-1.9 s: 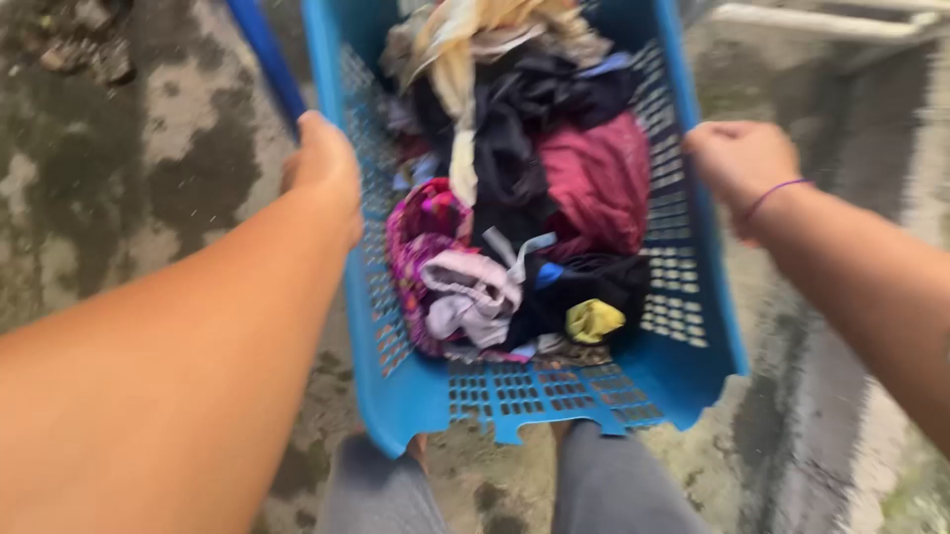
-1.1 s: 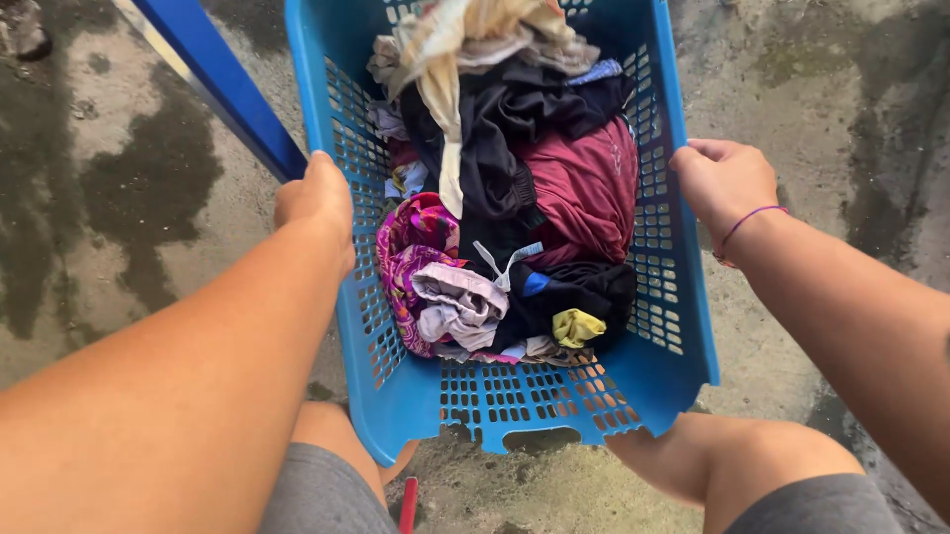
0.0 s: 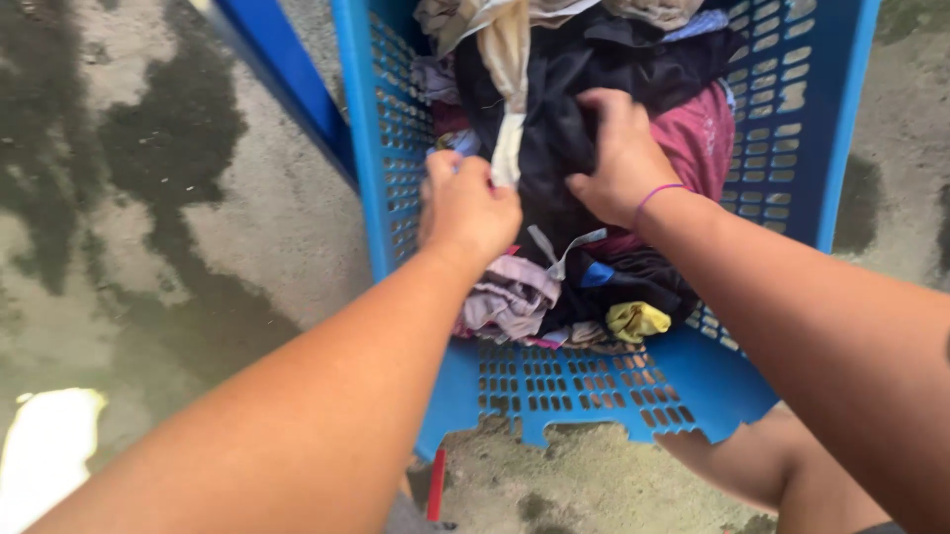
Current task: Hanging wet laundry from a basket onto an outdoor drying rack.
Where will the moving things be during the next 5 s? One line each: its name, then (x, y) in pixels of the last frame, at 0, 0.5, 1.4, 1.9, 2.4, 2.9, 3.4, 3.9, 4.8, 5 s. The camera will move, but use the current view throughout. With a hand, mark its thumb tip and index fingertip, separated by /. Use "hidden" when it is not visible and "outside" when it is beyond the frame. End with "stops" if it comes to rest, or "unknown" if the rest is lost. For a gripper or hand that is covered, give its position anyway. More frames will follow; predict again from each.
black shorts: (561, 126) outside hidden hidden hidden hidden hidden hidden hidden hidden
left hand: (505, 191)/(491, 182) (647, 182)/(625, 95) unknown
right hand: (572, 178)/(591, 95) (690, 70)/(631, 34) unknown

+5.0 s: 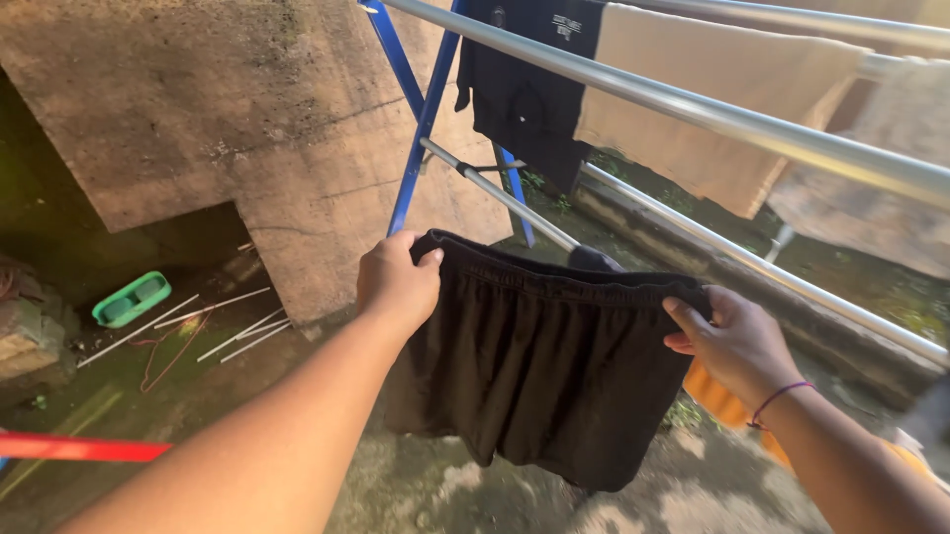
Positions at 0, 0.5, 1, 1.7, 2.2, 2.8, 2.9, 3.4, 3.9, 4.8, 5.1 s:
black shorts: (542, 363) (441, 218) (400, 141) (422, 109) (432, 106) (439, 112) (441, 116) (445, 128) (446, 135) (448, 144) (452, 143)
left hand: (436, 252)/(423, 241) (380, 167)/(373, 167) (370, 109)/(368, 107) (405, 84)/(404, 83) (425, 95)/(433, 79) (438, 114)/(450, 92) (441, 117)/(455, 96) (448, 129)/(460, 111) (441, 135)/(464, 119) (439, 144)/(451, 144) (451, 140)/(460, 139)
right hand: (670, 304)/(674, 310) (541, 194)/(552, 204) (490, 143)/(499, 155) (499, 120)/(514, 130) (511, 124)/(531, 133) (499, 131)/(525, 137) (498, 134)/(524, 138) (493, 139)/(519, 144) (494, 151)/(517, 157) (492, 175)/(506, 187) (499, 174)/(521, 188)

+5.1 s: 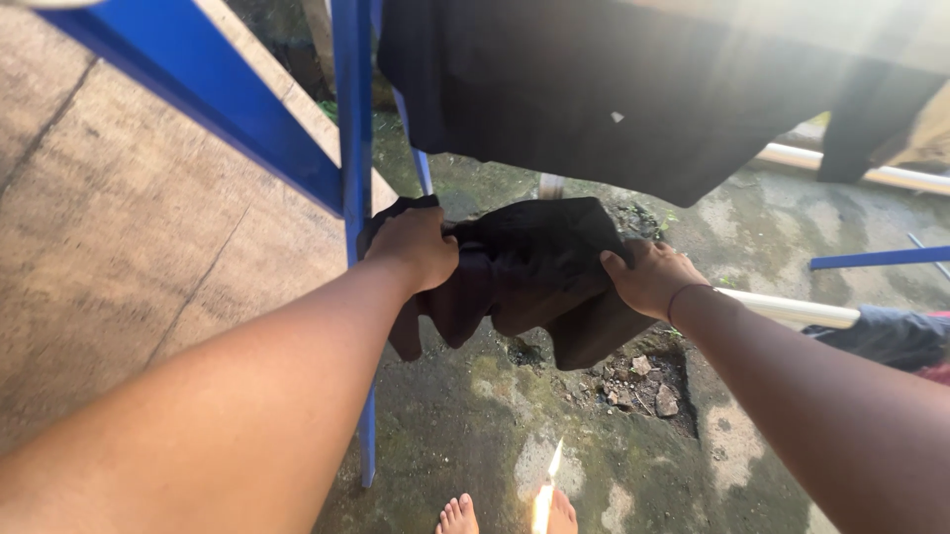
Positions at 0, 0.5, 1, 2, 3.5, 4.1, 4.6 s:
black shorts: (527, 274) (564, 272) (541, 297) hidden hidden hidden hidden
left hand: (451, 240)/(439, 213) (576, 243)/(545, 210) (808, 344)/(761, 318) outside outside outside outside
right hand: (604, 252)/(631, 242) (692, 269)/(716, 262) (927, 376)/(939, 380) outside outside outside outside

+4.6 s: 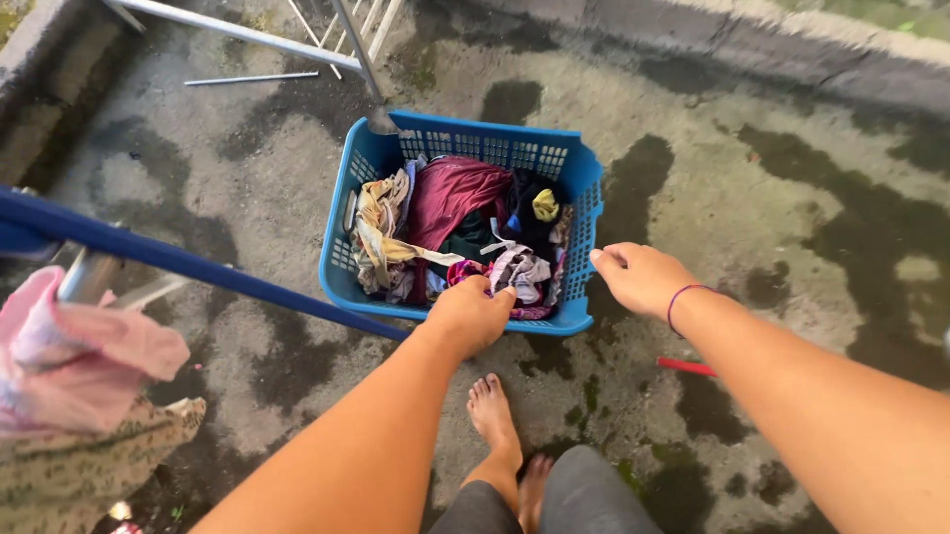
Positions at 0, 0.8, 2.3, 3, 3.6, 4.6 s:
small pale pink shorts: (520, 273) (512, 244) (533, 228) (538, 185) (492, 178) (298, 371)
left hand: (511, 292)/(486, 289) (510, 227)/(495, 227) (506, 207)/(498, 199) (486, 189)/(491, 161) (417, 200)/(421, 173) outside/(127, 521)
right hand: (596, 255)/(606, 257) (546, 206)/(548, 206) (564, 182)/(549, 172) (582, 107)/(572, 94) (559, 84)/(533, 80) (265, 257)/(265, 253)

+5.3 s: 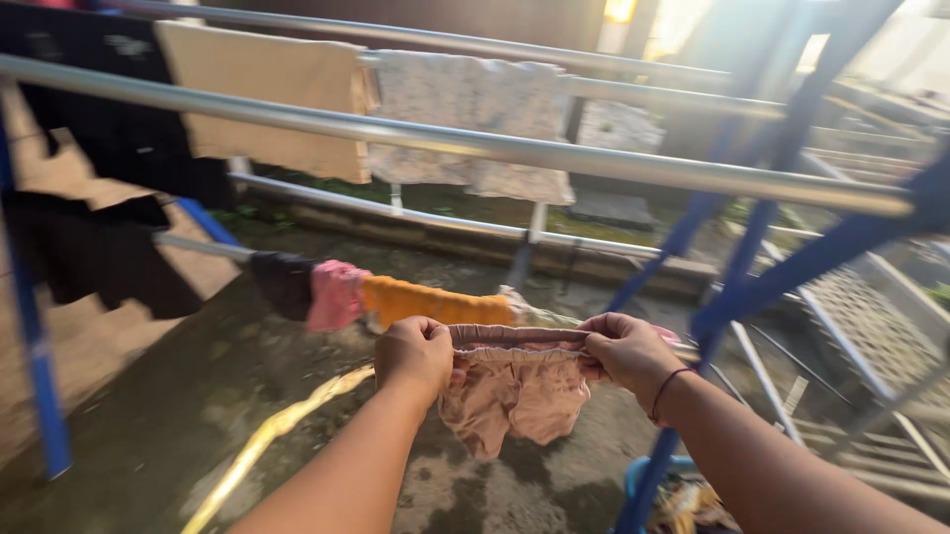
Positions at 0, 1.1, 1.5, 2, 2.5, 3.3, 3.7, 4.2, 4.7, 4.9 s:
small pale pink shorts: (514, 386) (346, 337) (266, 318) (211, 302) (189, 272) (217, 259) (224, 260) (212, 265) (214, 273) (216, 274)
left hand: (444, 324)/(451, 337) (250, 320)/(246, 314) (142, 298)/(158, 292) (96, 283)/(91, 273) (95, 257)/(79, 239) (122, 232)/(129, 213) (134, 230)/(147, 215) (133, 224)/(152, 211) (127, 241)/(156, 226) (132, 244)/(157, 225)
right hand: (585, 337)/(576, 333) (383, 280)/(390, 283) (303, 259)/(313, 247) (246, 257)/(226, 260) (205, 247)/(201, 244) (228, 247)/(230, 245) (236, 242)/(235, 237) (215, 238)/(217, 236) (207, 256)/(218, 251) (211, 261)/(226, 249)

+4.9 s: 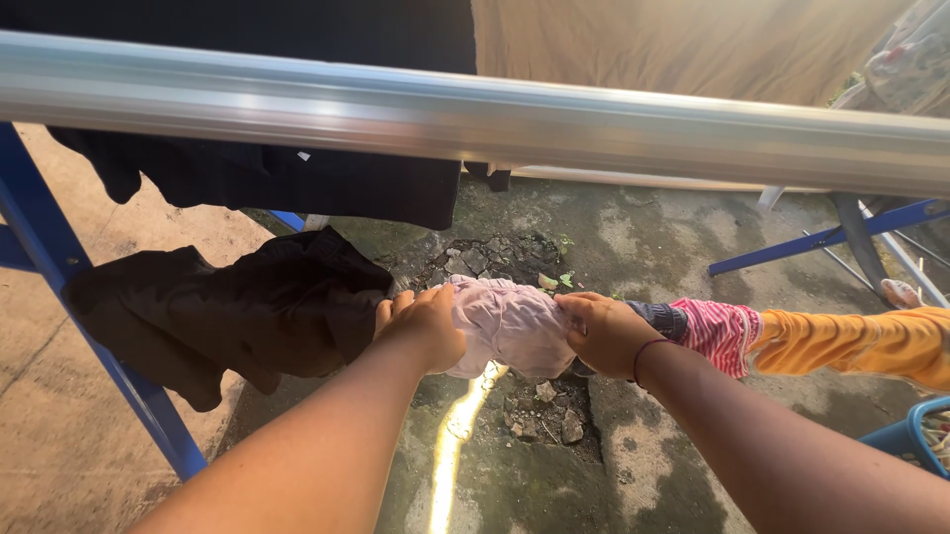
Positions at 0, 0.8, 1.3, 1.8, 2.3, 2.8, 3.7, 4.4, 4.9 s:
small pale pink shorts: (506, 326) (511, 336) (530, 331) (473, 321) (473, 321) hidden hidden hidden hidden
left hand: (453, 333)/(443, 286) (481, 357)/(482, 299) (490, 340)/(489, 291) (652, 358)/(642, 296) (934, 470)/(920, 393) outside outside outside outside
right hand: (572, 330)/(559, 300) (567, 356)/(542, 307) (581, 352)/(566, 295) (742, 392)/(746, 338) outside outside outside outside outside

